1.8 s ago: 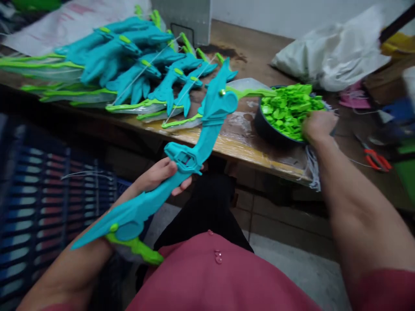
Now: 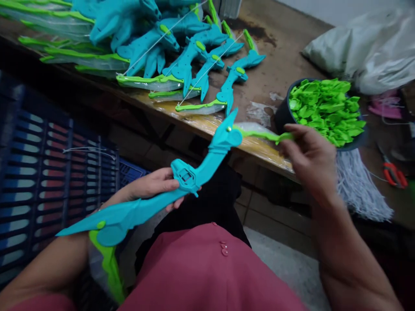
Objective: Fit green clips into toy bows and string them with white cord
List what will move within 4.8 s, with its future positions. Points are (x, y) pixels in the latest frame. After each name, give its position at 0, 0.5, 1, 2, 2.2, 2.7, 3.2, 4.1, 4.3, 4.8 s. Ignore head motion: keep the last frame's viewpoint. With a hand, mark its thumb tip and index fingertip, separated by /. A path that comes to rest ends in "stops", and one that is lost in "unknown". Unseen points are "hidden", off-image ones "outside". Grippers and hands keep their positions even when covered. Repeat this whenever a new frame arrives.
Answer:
teal toy bow with green limbs: (186, 177) (208, 215) (206, 225) (213, 235) (215, 236) (216, 238) (214, 236) (229, 215) (227, 221) (223, 221)
small green clip: (284, 137) (216, 226) (211, 229) (218, 240) (220, 242) (219, 245) (216, 243) (228, 218) (228, 223) (225, 224)
left hand: (184, 181)/(196, 188) (208, 225)/(209, 227) (209, 239)/(209, 237) (217, 255)/(204, 248) (218, 252)/(204, 247) (219, 254)/(206, 250) (221, 253)/(202, 246) (229, 216)/(227, 202) (182, 195)/(175, 177) (164, 201)/(162, 189)
right hand: (282, 139)/(284, 127) (217, 226)/(214, 227) (210, 226)/(205, 216) (213, 246)/(212, 229) (216, 248)/(217, 229) (216, 250)/(226, 239) (223, 248)/(226, 241) (229, 222)/(228, 210) (232, 226)/(235, 224) (183, 195)/(188, 195)

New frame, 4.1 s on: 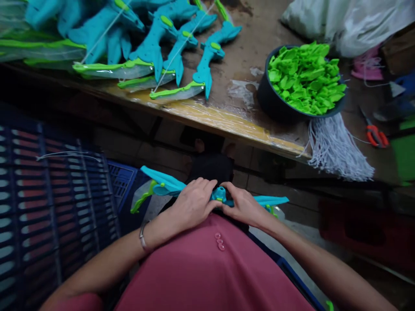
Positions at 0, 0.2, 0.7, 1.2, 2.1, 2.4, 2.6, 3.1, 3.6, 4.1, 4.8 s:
teal toy bow with green limbs: (220, 197) (220, 203) (216, 204) (209, 203) (213, 209) (238, 192) (229, 197) (200, 194) (206, 204) (213, 204) (210, 198)
small green clip: (219, 200) (222, 206) (217, 206) hidden hidden (239, 190) (230, 199) (218, 203) (208, 208) (215, 206) (212, 206)
white cord: hidden hidden hidden hidden hidden hidden hidden hidden (310, 141) (244, 165) (262, 195)
left hand: (219, 198)/(216, 185) (168, 185)/(158, 167) (153, 194)/(152, 183) (139, 202)/(138, 198) (124, 186)/(125, 176) (113, 165)/(117, 156) (160, 176)/(166, 161) (207, 192)/(207, 180) (204, 202)/(203, 190) (232, 184)/(235, 184) (220, 215)/(221, 221)
right hand: (221, 204)/(219, 193) (225, 207)/(228, 205) (170, 185)/(177, 184) (167, 191)/(174, 194) (173, 202)/(177, 192) (194, 191)/(183, 178) (182, 195)/(173, 185) (203, 228)/(201, 223) (305, 150)/(300, 159) (228, 213)/(237, 225) (312, 157)/(308, 154)

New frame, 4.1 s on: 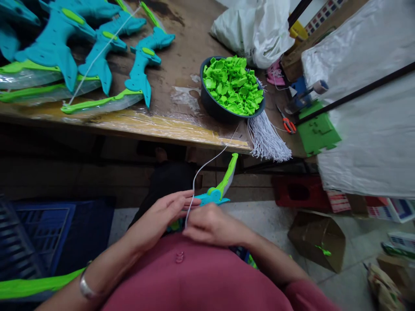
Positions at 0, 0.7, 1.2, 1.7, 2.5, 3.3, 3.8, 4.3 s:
teal toy bow with green limbs: (174, 222) (173, 215) (173, 215) (174, 219) (156, 223) (158, 220) stops
small green clip: (174, 225) (174, 224) (174, 223) (177, 225) (158, 230) (159, 226) stops
white cord: (198, 173) (218, 198) (229, 199) (282, 207) (228, 180) (222, 180) (220, 182) (219, 183)
left hand: (186, 197)/(193, 193) (184, 231)/(187, 236) (170, 235)/(174, 240) (175, 218)/(170, 210) (158, 224)/(158, 211) (161, 224)/(160, 211) (159, 221)/(158, 204) outside
right hand: (189, 229)/(201, 237) (248, 154)/(246, 152) (290, 149)/(292, 150) (386, 176)/(381, 168) (233, 158)/(230, 161) (226, 154)/(223, 158) (224, 158)/(221, 159) (229, 169)/(229, 170)

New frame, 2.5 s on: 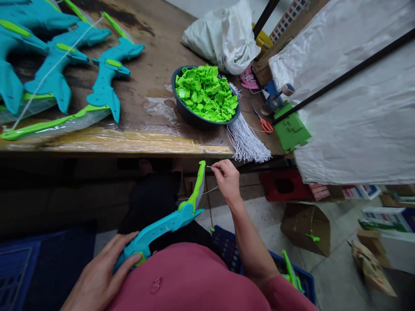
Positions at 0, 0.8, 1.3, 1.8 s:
left hand: (138, 252)/(138, 235) (142, 252)/(141, 236) (138, 249)/(138, 228) outside
right hand: (215, 167)/(212, 170) (208, 162)/(206, 166) (207, 166)/(204, 167) (214, 176)/(213, 177)

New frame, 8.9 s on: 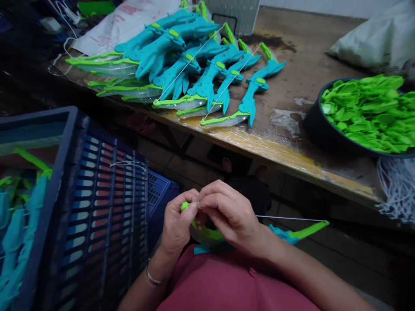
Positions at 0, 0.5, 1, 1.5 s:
right hand: (205, 210)/(199, 213) (207, 201)/(210, 203) (207, 206)/(199, 208) (209, 204)/(207, 212)

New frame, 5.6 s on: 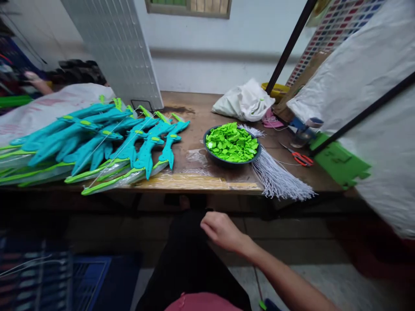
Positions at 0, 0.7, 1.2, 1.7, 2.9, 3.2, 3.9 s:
teal toy bow with green limbs: hidden hidden (137, 213) (148, 220) (158, 226) (157, 227) (160, 235)
small green clip: hidden hidden hidden (175, 218) (167, 227) (164, 229) (167, 237)
right hand: (202, 224)/(204, 230) (209, 147)/(209, 146) (217, 141)/(218, 144) (175, 215)/(179, 212) (165, 230)/(175, 225) (164, 232)/(170, 231) (159, 246)/(167, 230)

